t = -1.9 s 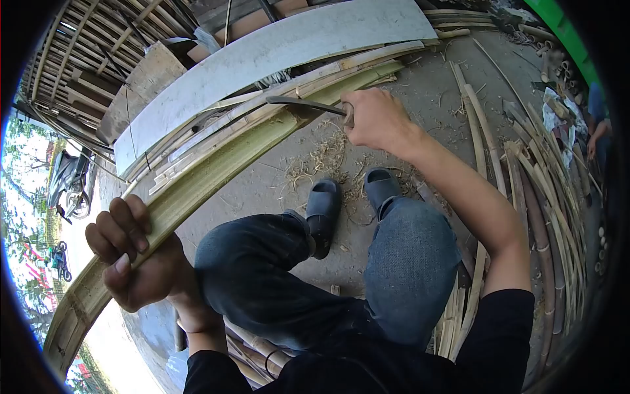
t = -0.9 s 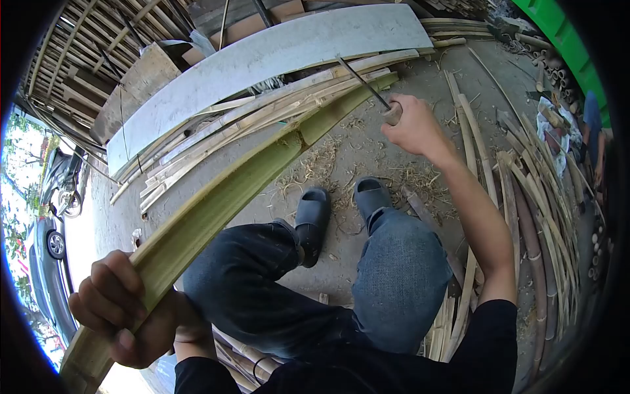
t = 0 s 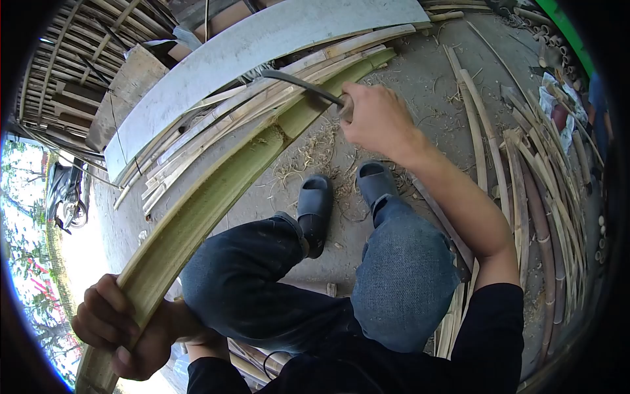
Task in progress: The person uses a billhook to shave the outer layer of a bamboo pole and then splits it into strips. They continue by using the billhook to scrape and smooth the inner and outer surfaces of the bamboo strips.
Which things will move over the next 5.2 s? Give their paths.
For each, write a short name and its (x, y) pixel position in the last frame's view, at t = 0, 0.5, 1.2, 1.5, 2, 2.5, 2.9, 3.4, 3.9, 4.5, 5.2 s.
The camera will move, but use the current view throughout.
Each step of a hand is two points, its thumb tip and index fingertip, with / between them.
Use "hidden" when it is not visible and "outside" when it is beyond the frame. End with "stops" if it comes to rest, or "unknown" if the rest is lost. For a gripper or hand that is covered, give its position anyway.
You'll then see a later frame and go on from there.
long split bamboo strip: (210, 202) (210, 189) (211, 173) (202, 154) (186, 208) (193, 205) (186, 196) (195, 205) (206, 204) (201, 267) (192, 193)
billhook with wooden handle: (321, 93) (321, 118) (329, 95) (305, 91) (376, 82) (388, 89) (251, 161) (296, 166) (354, 117) (423, 115) (357, 94)
right hand: (351, 124)/(352, 105) (360, 136)/(358, 115) (356, 120)/(360, 106) (335, 102)/(337, 96) (380, 115)/(390, 98) (395, 114)/(403, 102) (301, 169)/(301, 143) (342, 173)/(340, 148) (374, 148)/(375, 129) (430, 142)/(437, 131) (378, 122)/(381, 114)

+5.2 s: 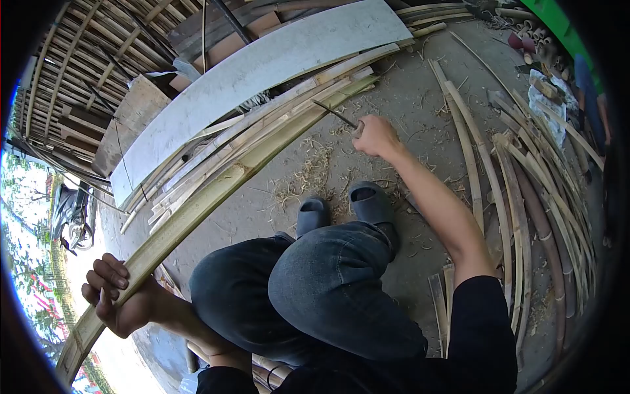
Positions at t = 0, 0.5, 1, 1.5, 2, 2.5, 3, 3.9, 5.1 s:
long split bamboo strip: (194, 212) (199, 220) (201, 184) (220, 214) (207, 237) (196, 239) (212, 232) (257, 190) (272, 216)
billhook with wooden handle: (343, 118) (335, 124) (308, 119) (313, 130) (285, 179) (277, 177) (311, 141) (334, 118) (380, 111)
left hand: (102, 304)/(108, 306) (105, 308)/(106, 309) (100, 246)/(113, 245) (135, 274)/(154, 269) (152, 271)/(166, 268) (157, 260)/(169, 264) (156, 269)/(170, 273) (165, 257)/(169, 256) (154, 297)/(157, 290)
right hand: (363, 143)/(367, 135) (354, 141)/(359, 132) (316, 148)/(324, 138) (321, 157)/(329, 149) (301, 192)/(301, 179) (292, 196)/(296, 184) (320, 164)/(327, 157) (348, 125)/(352, 121) (388, 128)/(393, 126)

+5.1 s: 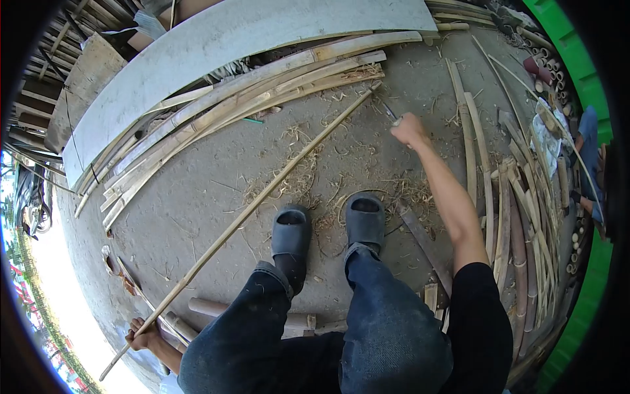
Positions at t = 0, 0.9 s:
billhook with wooden handle: (390, 110) (356, 106)
left hand: (121, 327)/(121, 316) (120, 339)/(113, 329)
right hand: (396, 133)/(401, 130) (369, 136)/(371, 129)

